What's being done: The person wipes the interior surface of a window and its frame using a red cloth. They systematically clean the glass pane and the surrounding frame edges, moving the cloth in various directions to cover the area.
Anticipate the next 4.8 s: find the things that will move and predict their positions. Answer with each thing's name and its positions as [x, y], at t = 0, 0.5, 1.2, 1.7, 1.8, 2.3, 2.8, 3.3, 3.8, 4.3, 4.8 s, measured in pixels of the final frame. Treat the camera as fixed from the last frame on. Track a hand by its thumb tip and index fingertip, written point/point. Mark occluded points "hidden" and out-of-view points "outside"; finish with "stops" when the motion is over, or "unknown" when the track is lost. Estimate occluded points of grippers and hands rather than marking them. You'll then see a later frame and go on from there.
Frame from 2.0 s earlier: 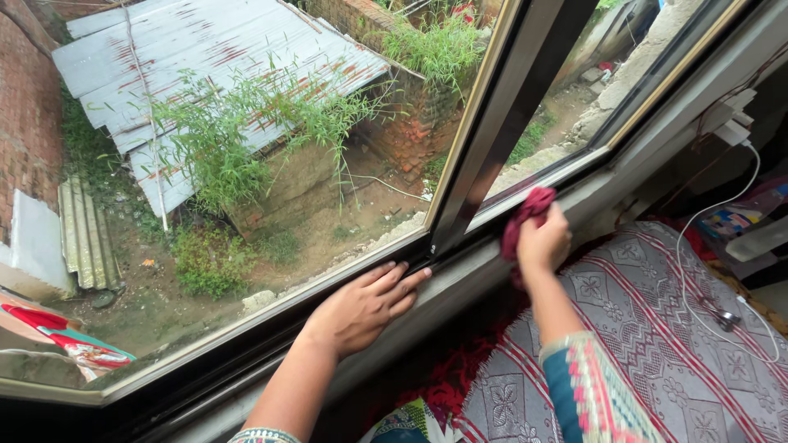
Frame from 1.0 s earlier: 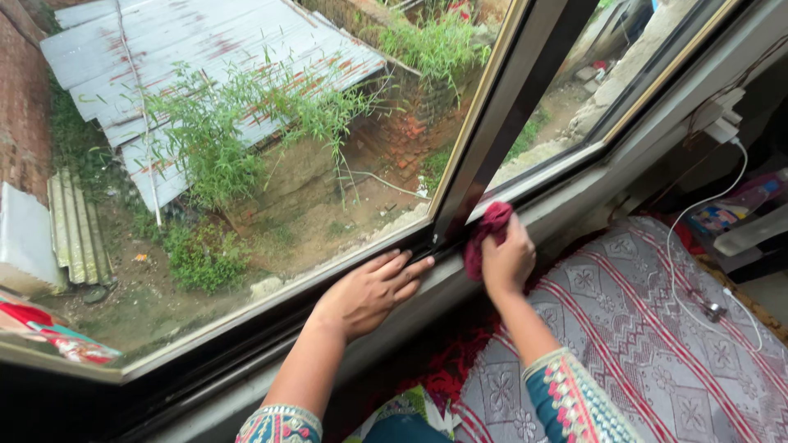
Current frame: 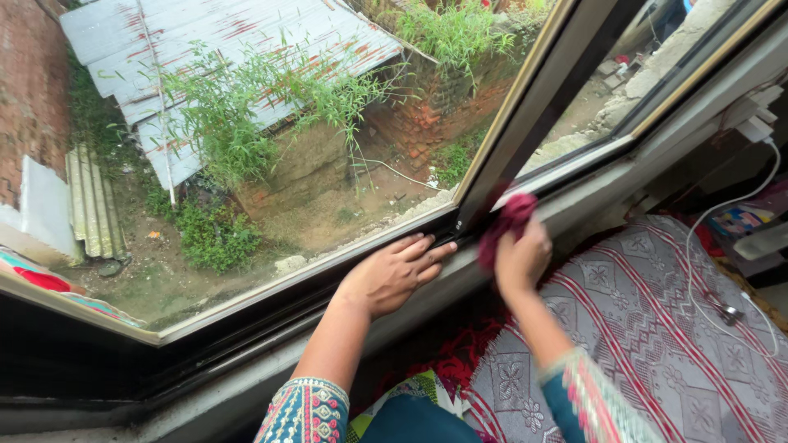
red cloth: [507, 225] [531, 210] [526, 216] [607, 162] [614, 158] [542, 188] [540, 207] [496, 242] [473, 252] [476, 242] [486, 235]
left hand: [415, 280]/[439, 264] [411, 280]/[436, 264] [409, 284]/[433, 267] [412, 276]/[436, 253] [414, 274]/[438, 252] [409, 278]/[432, 260] [362, 301]/[408, 276] [360, 304]/[408, 269] stops
right hand: [521, 221]/[533, 209] [538, 206]/[552, 197] [536, 213]/[547, 208] [615, 158]/[618, 159] [621, 151]/[626, 153] [545, 191]/[564, 180] [546, 196]/[556, 192] [506, 232]/[515, 219] [485, 236]/[492, 235] [492, 236]/[499, 230] [501, 224]/[505, 219]

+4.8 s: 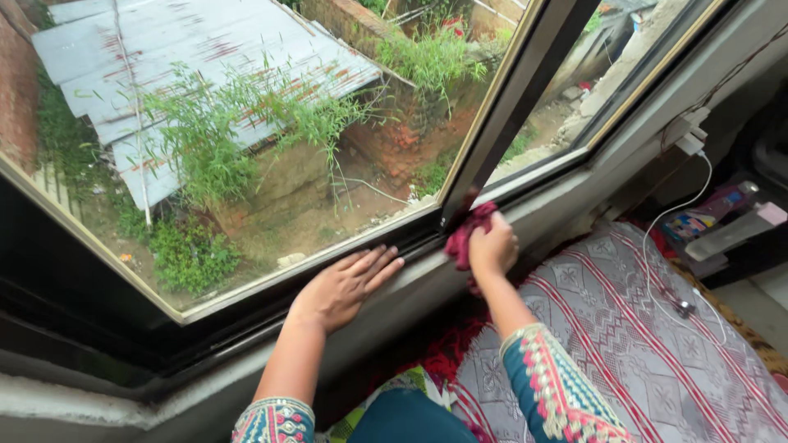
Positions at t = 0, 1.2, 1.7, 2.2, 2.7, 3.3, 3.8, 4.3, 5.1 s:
red cloth: [469, 235] [479, 227] [509, 212] [497, 215] [465, 229] [529, 193] [547, 184] [567, 175] [578, 160]
left hand: [361, 289]/[400, 259] [361, 293]/[401, 262] [358, 292]/[405, 260] [362, 287]/[406, 255] [363, 291]/[405, 257] [365, 289]/[409, 255] [367, 289]/[409, 253] [373, 294]/[408, 254] [379, 288]/[403, 261]
right hand: [482, 225]/[485, 220] [490, 211]/[497, 195] [515, 193]/[524, 183] [510, 211]/[509, 195] [477, 221]/[502, 210] [538, 192]/[550, 188] [561, 180]/[569, 177] [575, 167]/[580, 167] [588, 153]/[590, 153]

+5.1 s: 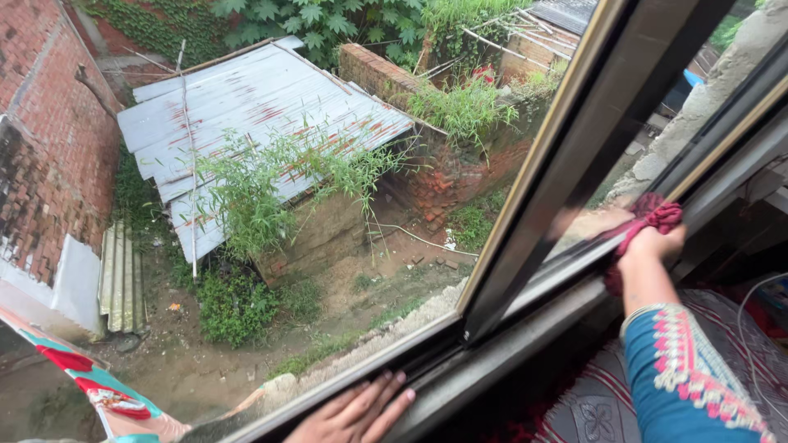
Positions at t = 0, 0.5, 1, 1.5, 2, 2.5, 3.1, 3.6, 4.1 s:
red cloth: [645, 226] [547, 281] [330, 407] [391, 370] outside [301, 400] outside [216, 441] [350, 377]
left hand: [376, 422]/[406, 389] [356, 432]/[407, 388] outside/[295, 438] outside outside [349, 413]/[361, 388] outside outside/[265, 436] [383, 389]/[389, 363]
right hand: [659, 219]/[662, 218] [558, 281]/[578, 272] [341, 396]/[362, 366] [376, 385]/[394, 356] outside [380, 410]/[382, 391] [395, 358]/[404, 367] [395, 357]/[402, 367] [396, 355]/[405, 354]

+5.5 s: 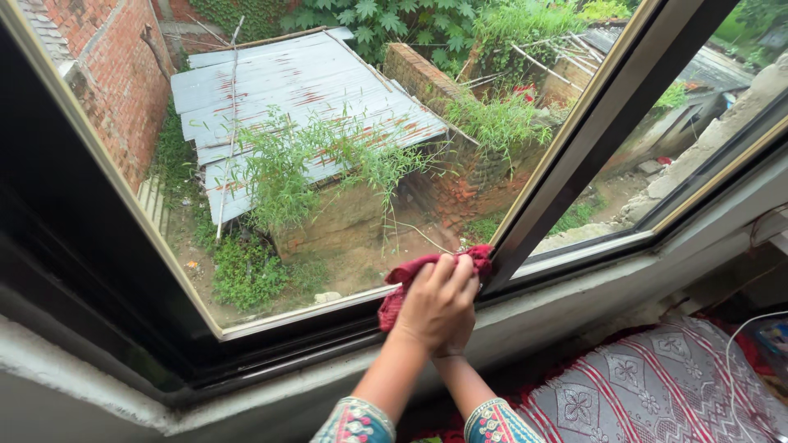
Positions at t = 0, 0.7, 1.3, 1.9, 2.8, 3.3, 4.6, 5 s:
red cloth: [431, 278] [448, 261] [477, 215] [458, 145] [508, 161] [304, 285] [236, 238] [287, 302]
left hand: [459, 290]/[465, 273] [473, 273]/[480, 249] [501, 237]/[509, 217] [477, 181]/[493, 159] [518, 184]/[528, 162] [330, 295]/[340, 279] [244, 257]/[234, 242] [300, 296]/[300, 282]
right hand: [432, 290]/[443, 280] [443, 279]/[455, 268] [433, 289]/[445, 281] [439, 277]/[446, 282] [433, 281]/[447, 278] [433, 282]/[439, 291] stops

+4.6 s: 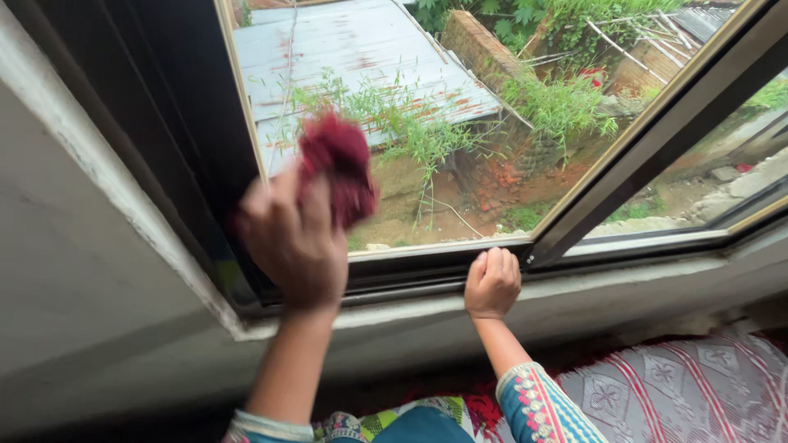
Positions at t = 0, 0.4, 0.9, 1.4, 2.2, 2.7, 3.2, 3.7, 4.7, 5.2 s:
red cloth: [323, 177] [354, 248] [361, 203] [366, 119] [477, 183] [474, 83] [454, 184] [508, 227] [393, 205] [528, 219]
left hand: [327, 196]/[321, 180] [365, 245]/[367, 231] [371, 203]/[364, 183] [393, 136]/[394, 103] [495, 207]/[519, 171] [494, 111]/[511, 71] [476, 205]/[492, 177] [514, 241]/[537, 216] [417, 205]/[430, 174] [535, 241]/[545, 218]

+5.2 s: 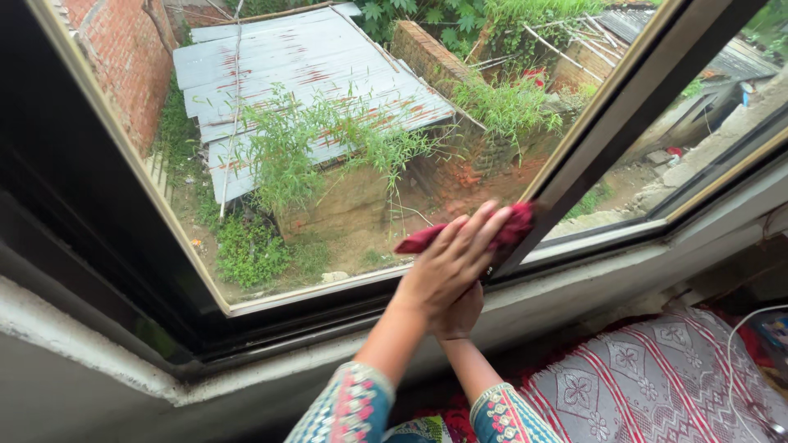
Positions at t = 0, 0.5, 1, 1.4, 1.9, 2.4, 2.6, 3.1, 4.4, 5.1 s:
red cloth: [473, 234] [261, 258] [450, 247] [301, 295] [390, 274] [324, 298] [364, 285] [387, 285] [380, 291] [355, 304]
left hand: [481, 255]/[489, 231] [275, 257]/[291, 224] [466, 264]/[481, 233] [317, 305]/[328, 284] [403, 301]/[414, 276] [350, 317]/[361, 289] [386, 306]/[394, 281] [403, 305]/[412, 277] [398, 309]/[405, 281] [318, 306]/[314, 284]
right hand: [439, 271]/[448, 262] [440, 267]/[445, 278] [428, 274]/[445, 261] [441, 272]/[446, 281] [441, 271]/[449, 273] [454, 271]/[460, 269] [458, 277]/[468, 268] [461, 282]/[469, 271] [460, 284]/[460, 275] [360, 296]/[370, 249]

